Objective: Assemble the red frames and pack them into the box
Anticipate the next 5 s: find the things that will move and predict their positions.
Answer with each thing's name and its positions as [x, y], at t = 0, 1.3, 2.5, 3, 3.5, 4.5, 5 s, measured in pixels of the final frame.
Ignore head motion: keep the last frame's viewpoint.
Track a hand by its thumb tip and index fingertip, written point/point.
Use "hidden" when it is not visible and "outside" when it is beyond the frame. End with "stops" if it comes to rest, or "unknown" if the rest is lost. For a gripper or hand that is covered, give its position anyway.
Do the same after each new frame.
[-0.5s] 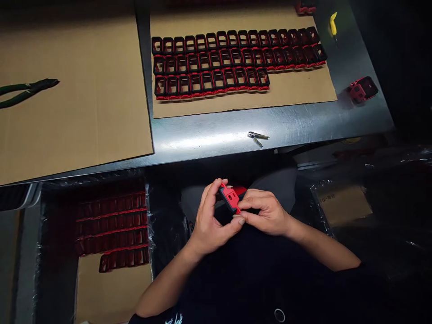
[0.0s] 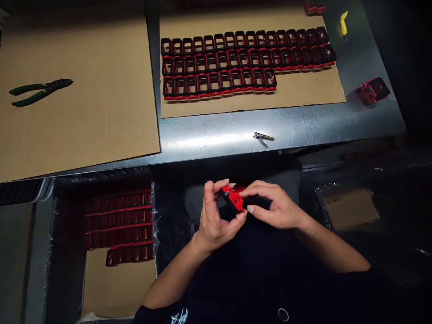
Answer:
red and black plastic frame: [233, 202] [240, 208] [241, 202] [244, 203] [241, 204] [240, 200] [237, 206]
left hand: [243, 210]/[211, 182] [252, 215]/[216, 189] [253, 213]/[233, 178] [251, 211]/[224, 181] [247, 214]/[223, 188] [239, 208]/[240, 182] [239, 215]/[238, 184]
right hand: [247, 207]/[237, 200] [245, 201]/[237, 204] [244, 194]/[243, 195] [245, 195]/[232, 197] [247, 194]/[232, 194] [240, 203]/[235, 195] [246, 210]/[239, 197]

